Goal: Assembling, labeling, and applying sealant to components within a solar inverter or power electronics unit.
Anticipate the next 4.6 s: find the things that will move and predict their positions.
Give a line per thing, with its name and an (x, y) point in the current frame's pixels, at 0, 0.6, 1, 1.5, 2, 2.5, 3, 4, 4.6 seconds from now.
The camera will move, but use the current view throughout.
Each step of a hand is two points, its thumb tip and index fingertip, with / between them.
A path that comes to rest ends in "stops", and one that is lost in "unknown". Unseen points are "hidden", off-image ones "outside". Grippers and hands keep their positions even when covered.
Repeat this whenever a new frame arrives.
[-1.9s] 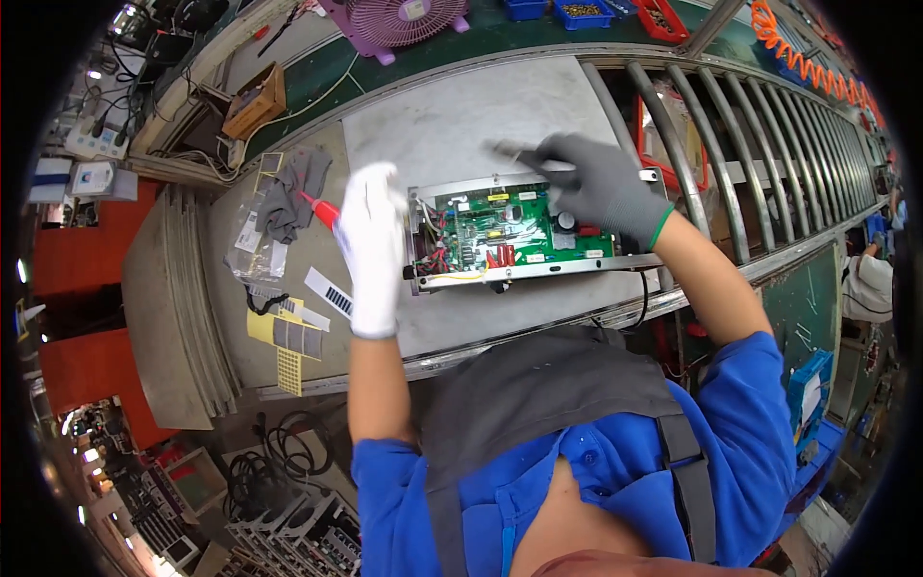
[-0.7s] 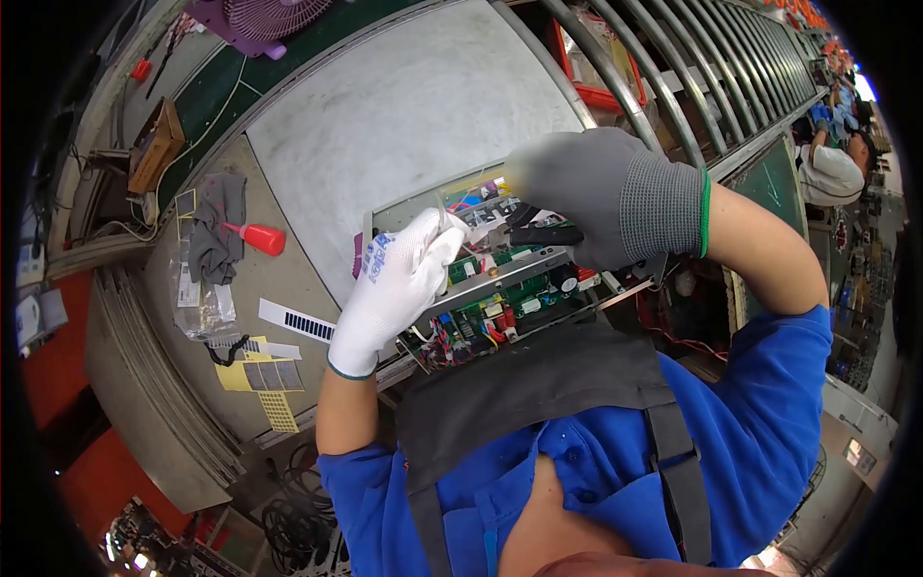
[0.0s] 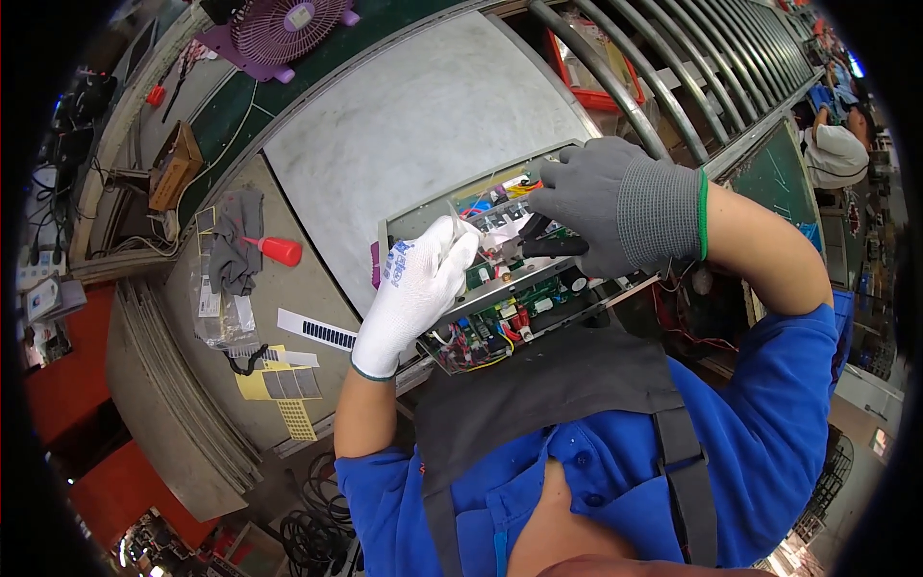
black-handled wire cutters: (537, 242) (529, 242) (516, 197) (481, 225) (487, 218) (477, 225) (532, 188) (512, 207) hidden
left hand: (470, 238)/(476, 247) (483, 238)/(481, 247) (380, 201)/(396, 205) (428, 248)/(426, 252) (431, 242)/(432, 258) (432, 241)/(435, 253) (476, 201)/(451, 215) (413, 173)/(421, 180) (432, 303)/(419, 307)
right hand: (583, 244)/(567, 209) (573, 244)/(562, 219) (558, 202)/(537, 174) (525, 225)/(504, 204) (532, 207)/(519, 184) (521, 214)/(512, 197) (568, 204)/(551, 174) (539, 224)/(523, 197) (515, 251)/(491, 230)

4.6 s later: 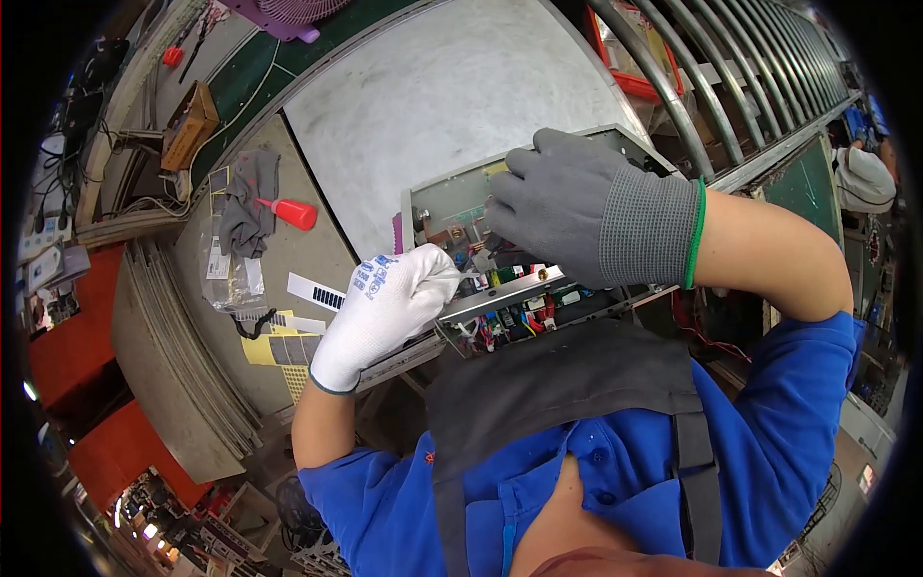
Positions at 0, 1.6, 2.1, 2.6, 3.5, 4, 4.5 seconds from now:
open metal inverter unit with green circuit board: (534, 245) (534, 245) (534, 245) (582, 176) (549, 256) (548, 313) (527, 323)
left hand: (453, 283)/(439, 285) (474, 367)/(467, 361) (560, 287)/(563, 258) (630, 165)/(603, 199) (585, 231)/(587, 207) (551, 335)/(529, 351) (545, 332)/(535, 334)
right hand: (549, 235)/(524, 211) (680, 257)/(698, 214) (775, 290)/(791, 289) (613, 197)/(606, 191) (592, 285)/(584, 285) (572, 300)/(575, 296) (564, 303)/(572, 294)

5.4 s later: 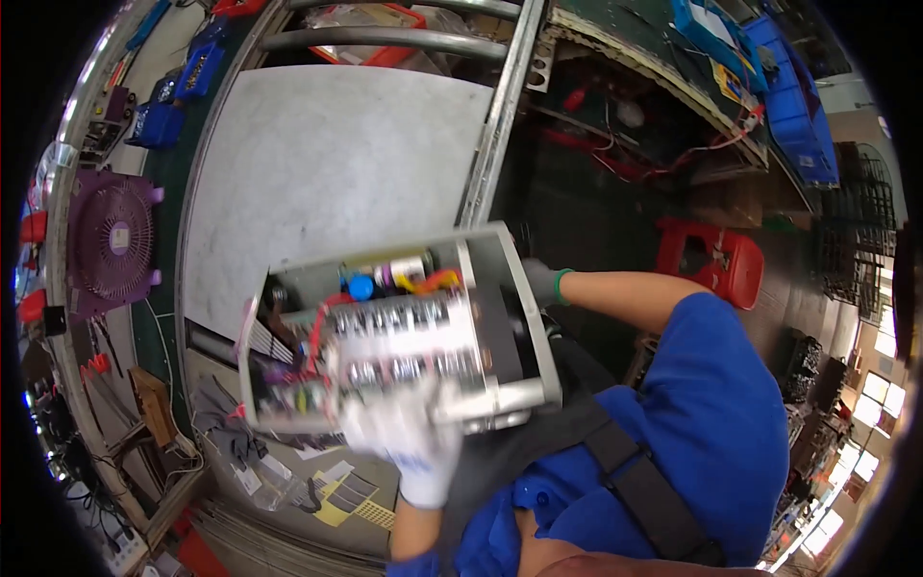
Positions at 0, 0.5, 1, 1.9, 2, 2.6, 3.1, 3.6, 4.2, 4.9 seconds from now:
open metal inverter unit with green circuit board: (397, 335) (380, 345) (379, 344) (377, 328) (374, 328) (315, 225) (319, 203) (306, 252) stops
left hand: (443, 375)/(428, 382) (421, 342)/(386, 308) (418, 352)/(373, 309) (394, 311)/(353, 257) (392, 309)/(350, 256) (265, 184)/(215, 175) (381, 409)/(362, 400) (320, 500)/(312, 494) (312, 505)/(303, 514) (429, 513)/(422, 518)
right hand: (498, 298)/(493, 289) (493, 293)/(487, 281) (500, 302)/(493, 287) (491, 282)/(480, 267) (493, 285)/(481, 269) (390, 136)/(380, 105) (393, 111)/(393, 77) (391, 501)/(380, 497) (615, 225)/(615, 222) (619, 18)/(626, 17)

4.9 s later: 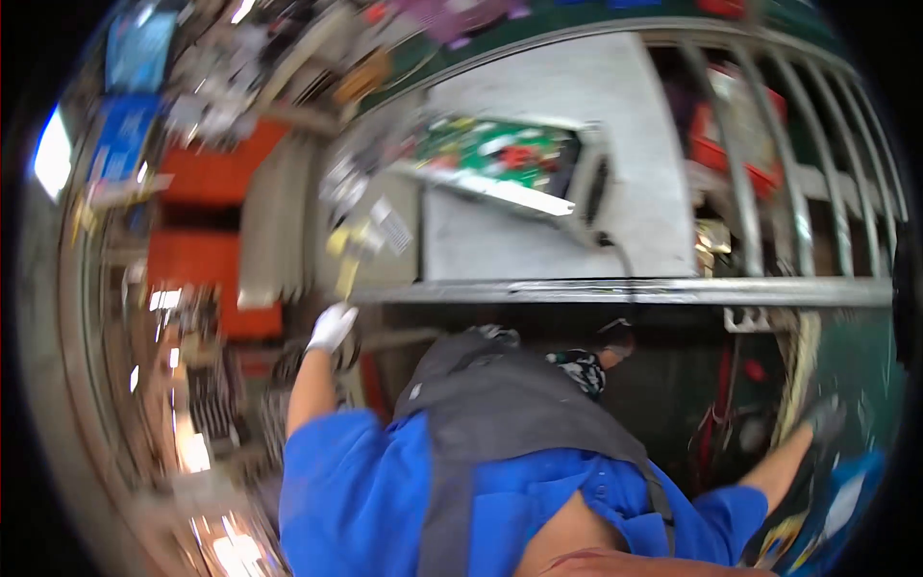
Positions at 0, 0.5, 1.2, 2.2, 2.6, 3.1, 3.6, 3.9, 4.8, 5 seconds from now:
thin metal tweezers: hidden hidden hidden hidden hidden hidden hidden (377, 229) (415, 237) (411, 235)
left hand: (352, 312)/(348, 309) (370, 310)/(360, 300) (371, 252)/(363, 237) (373, 255)/(364, 241) (367, 193)/(357, 176) (431, 111)/(439, 108) (430, 118)/(428, 102) (369, 241)/(370, 234) (382, 236)/(374, 224) (398, 230)/(388, 217)
right hand: (838, 395)/(842, 403) (584, 307)/(582, 280) (372, 233)/(376, 229) (353, 233)/(348, 228) (445, 99)/(449, 95) (450, 107)/(458, 104) (388, 131)/(398, 126) (374, 232)/(382, 229) (415, 241)/(424, 238) (401, 224)/(408, 223)

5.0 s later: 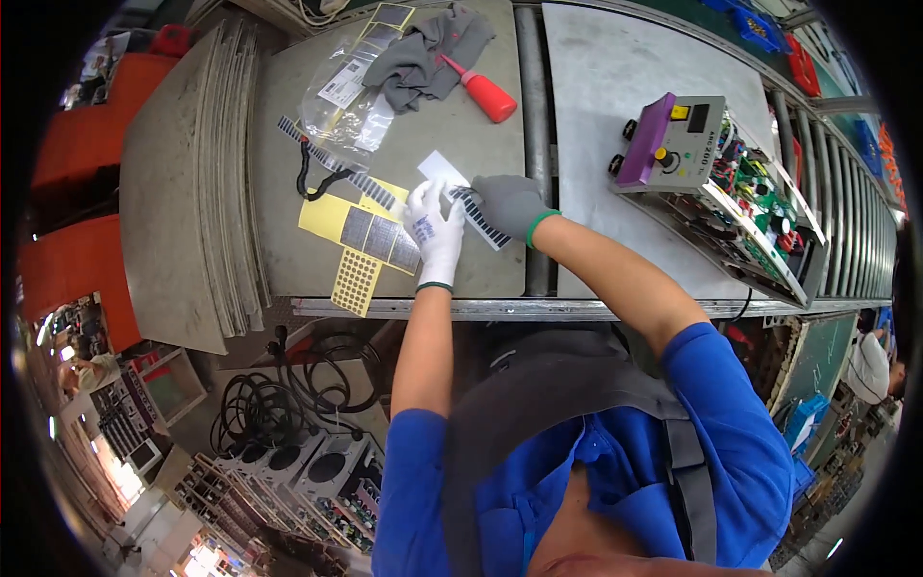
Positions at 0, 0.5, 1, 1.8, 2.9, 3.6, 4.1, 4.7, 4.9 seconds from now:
open metal inverter unit with green circuit board: (721, 190) (721, 190) (721, 190) (718, 199) (717, 211) (707, 200) (679, 223) stops
thin metal tweezers: (513, 222) (495, 212) (476, 202) (792, 250) hidden (792, 223) (781, 298) (757, 307) (757, 306)
white strip of black labels: (466, 201) (464, 198) (458, 195) hidden hidden hidden (752, 334) hidden hidden
left hand: (460, 204)/(440, 180) (465, 206)/(448, 184) (453, 207)/(436, 185) (790, 283)/(789, 249) (787, 261)/(787, 255) (765, 277)/(774, 264) (741, 334)/(747, 338) (747, 312)/(756, 290) (752, 311)/(756, 290)
right hand: (481, 198)/(482, 194) (481, 209)/(486, 202) (482, 213)/(485, 206) (795, 256)/(788, 243) (796, 249)/(789, 238) (792, 238)/(786, 220) (775, 310)/(775, 287) (753, 316)/(758, 306) (746, 315)/(761, 306)

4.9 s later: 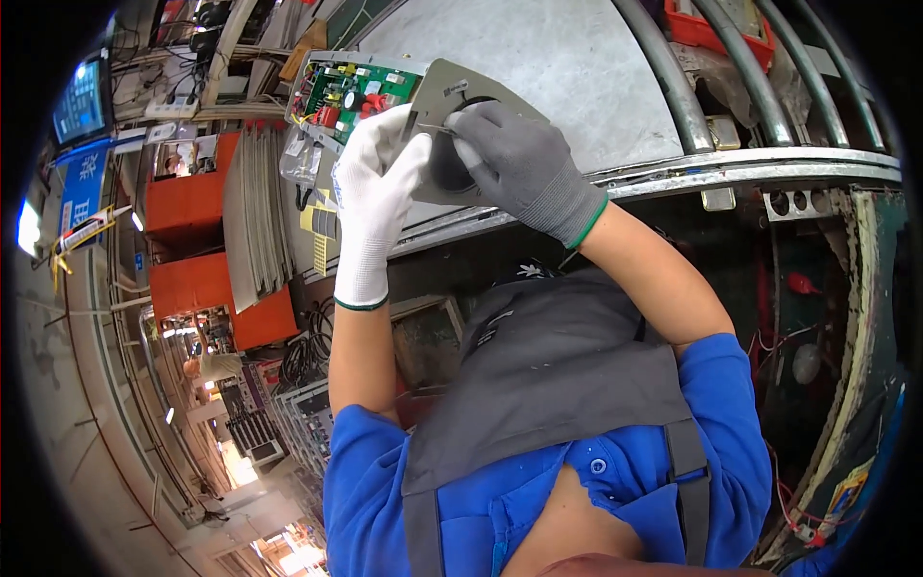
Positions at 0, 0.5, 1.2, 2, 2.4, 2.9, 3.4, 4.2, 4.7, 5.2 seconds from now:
thin metal tweezers: (440, 128) (441, 128) (442, 126) (436, 112) (436, 108) (424, 108) (446, 159) (435, 151) stops
left hand: (426, 140)/(411, 115) (422, 132)/(410, 109) (421, 127)/(412, 113) (423, 127)/(412, 116) (424, 126)/(415, 118) (422, 130)/(415, 121) (414, 174)/(407, 135) (419, 154)/(409, 130) (416, 153)/(405, 129) (409, 145)/(406, 127)
right hand: (463, 152)/(455, 123) (462, 144)/(445, 114) (468, 146)/(453, 113) (470, 127)/(452, 97) (468, 100)/(444, 80) (464, 107)/(438, 91) (465, 170)/(456, 151) (450, 163)/(448, 147) (446, 160)/(447, 147) (440, 156)/(452, 139)

